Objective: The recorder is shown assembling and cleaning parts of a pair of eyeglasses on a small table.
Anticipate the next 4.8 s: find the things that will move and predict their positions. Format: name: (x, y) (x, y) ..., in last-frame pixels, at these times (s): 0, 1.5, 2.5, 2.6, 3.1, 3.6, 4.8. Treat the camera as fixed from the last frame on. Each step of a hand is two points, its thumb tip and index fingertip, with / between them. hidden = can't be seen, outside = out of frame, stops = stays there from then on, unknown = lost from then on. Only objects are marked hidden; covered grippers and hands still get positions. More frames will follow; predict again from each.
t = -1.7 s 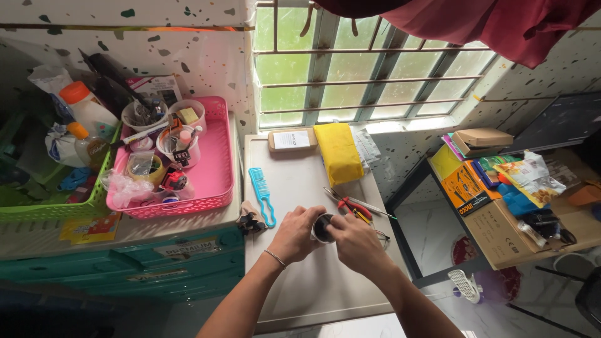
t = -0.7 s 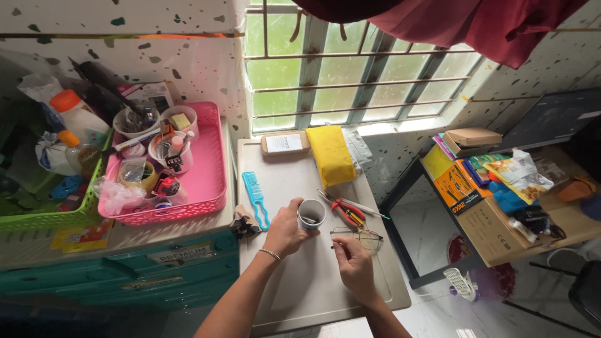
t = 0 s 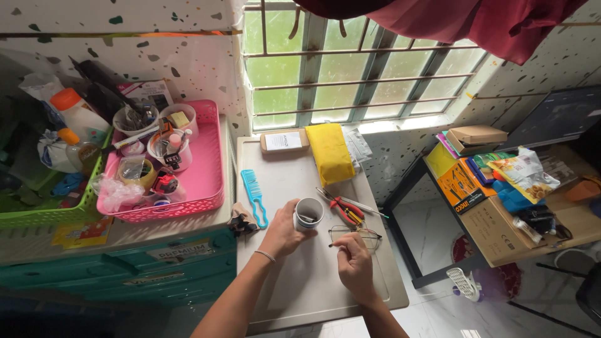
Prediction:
small white and blue printed cup: (308, 215) (309, 201) (297, 200) (294, 196) (301, 195) (289, 195) (296, 181)
left hand: (317, 236)/(303, 203) (297, 202)/(313, 187) (303, 216)/(293, 189) (300, 211)/(285, 184) (308, 211)/(299, 183) (274, 189)/(298, 189) (311, 191)/(286, 162)
right hand: (343, 248)/(336, 244) (353, 243)/(348, 239) (350, 243)/(345, 239) (350, 243)/(345, 239) (350, 243)/(345, 239) (350, 243)/(345, 239) (346, 241)/(340, 238)

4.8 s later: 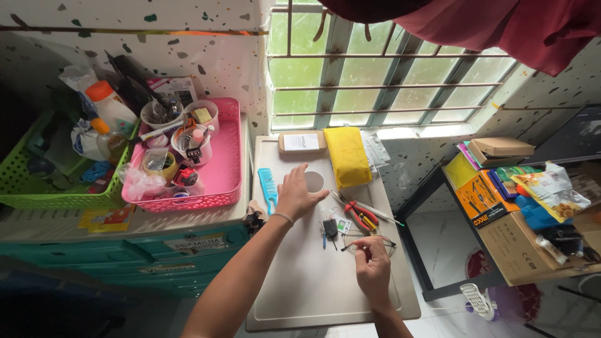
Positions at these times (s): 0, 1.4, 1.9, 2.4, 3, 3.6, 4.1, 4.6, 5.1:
small black plastic clip piece: (330, 227) (330, 227) (330, 227) (330, 227) (330, 227) (330, 227) (342, 220) (339, 256) (336, 256)
right hand: (360, 248)/(355, 244) (335, 170)/(338, 170) (336, 180)/(338, 179) (323, 209)/(325, 206) (324, 176)/(325, 177) (333, 215)/(337, 211) (344, 216)/(345, 214) (339, 251)/(337, 249) (333, 227)/(340, 221)

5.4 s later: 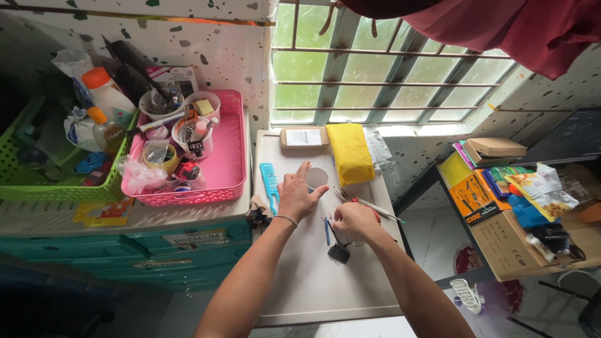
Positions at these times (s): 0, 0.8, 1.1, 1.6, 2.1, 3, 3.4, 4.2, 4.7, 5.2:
small SIM card holder card: (340, 220) (340, 220) (340, 220) (340, 220) (340, 220) (340, 220) (333, 218) (342, 180) (315, 175) (316, 176)
tiny white piece: hidden (341, 203) (338, 193) (333, 184) (333, 184) hidden hidden hidden hidden hidden
right hand: (333, 226)/(338, 219) (347, 204)/(339, 200) (344, 197)/(337, 193) (338, 184)/(333, 179) (340, 185)/(334, 178) (339, 175)/(343, 172) (337, 227)/(338, 216) (353, 175)/(353, 176) (324, 170)/(328, 171) (328, 171)/(328, 171)

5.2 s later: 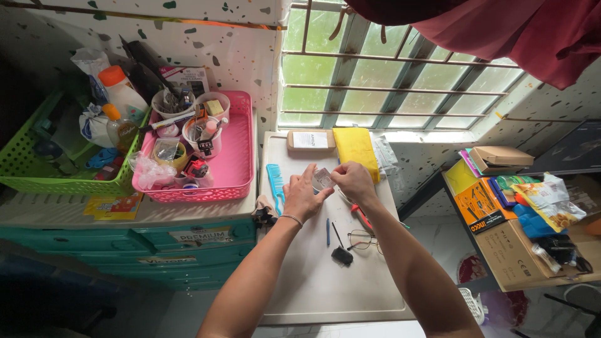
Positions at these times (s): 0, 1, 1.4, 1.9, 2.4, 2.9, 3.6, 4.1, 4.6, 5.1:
small SIM card holder card: (323, 178) (343, 190) (340, 188) (337, 189) (334, 194) (323, 203) (325, 207) (323, 205) (323, 203) (323, 170)
left hand: (333, 193)/(314, 165) (333, 204)/(327, 186) (332, 200)/(327, 196) (329, 202)/(329, 200) (340, 208)/(330, 200) (305, 202)/(321, 207) (309, 204)/(323, 210) (309, 204)/(323, 209) (309, 203)/(323, 205) (293, 199)/(298, 193)
right hand: (333, 174)/(334, 174) (356, 189)/(352, 190) (352, 190)/(349, 190) (348, 191)/(346, 191) (344, 198)/(341, 197) (341, 202)/(337, 197) (342, 193)/(339, 195) (340, 195)/(336, 196) (338, 197)/(335, 198) (334, 163)/(334, 163)

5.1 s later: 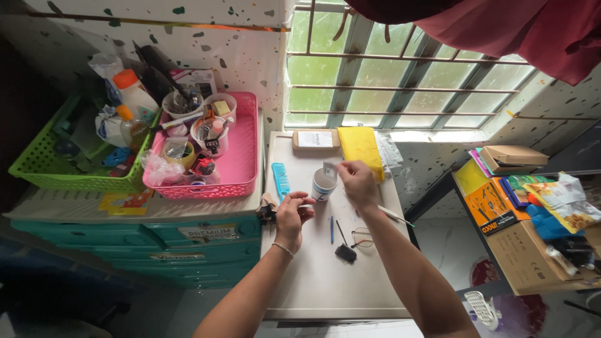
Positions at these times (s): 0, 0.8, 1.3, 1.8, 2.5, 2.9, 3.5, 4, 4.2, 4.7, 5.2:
thin wire-frame eyeglasses: (365, 240) (365, 240) (386, 242) (396, 222) (332, 149) (338, 143) (327, 170) (327, 178) stops
left hand: (300, 199)/(305, 194) (308, 208)/(312, 206) (355, 218)/(358, 214) (347, 210)/(347, 199) (315, 197)/(306, 182) (322, 174)/(313, 162) (319, 166)/(321, 156) (315, 174)/(317, 168) (321, 175)/(320, 170) (323, 180)/(330, 186) (340, 198)/(339, 200)
right hand: (340, 164)/(341, 164) (363, 179)/(364, 178) (392, 233)/(396, 225) (399, 240)/(402, 217) (350, 170)/(352, 147) (349, 165)/(352, 148) (326, 184)/(333, 164) (339, 179)/(335, 177) (353, 179)/(342, 175) (379, 174)/(371, 172) (360, 225)/(361, 225)

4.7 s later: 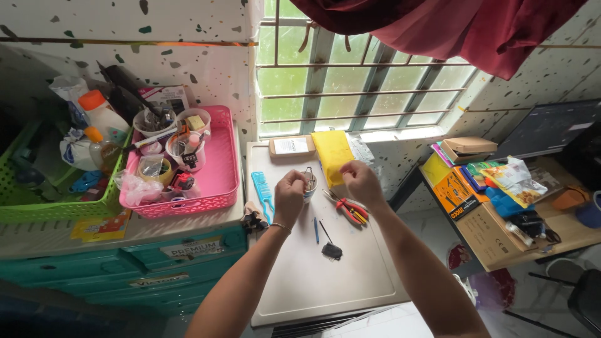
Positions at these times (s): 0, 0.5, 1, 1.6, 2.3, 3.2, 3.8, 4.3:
small black plastic clip piece: (332, 251) (332, 251) (332, 251) (332, 251) (332, 251) (328, 227) (227, 231) (123, 256)
short blue stick tool: (316, 231) (316, 231) (337, 222) (360, 211) hidden hidden hidden hidden
thin black stick tool: (325, 231) (325, 231) (323, 229) (372, 196) hidden hidden hidden hidden
left hand: (297, 183)/(304, 188) (315, 199)/(314, 201) (319, 234)/(309, 233) (358, 201)/(353, 202) (317, 202)/(319, 207) (307, 221)/(309, 221) (191, 255)/(196, 255) (70, 305)/(77, 298)
right hand: (348, 172)/(341, 171) (337, 223)/(338, 223) (326, 238)/(332, 238) (370, 199)/(372, 193) (341, 228)/(342, 227) (331, 223)/(328, 223) (231, 224)/(228, 228) (129, 250)/(134, 247)

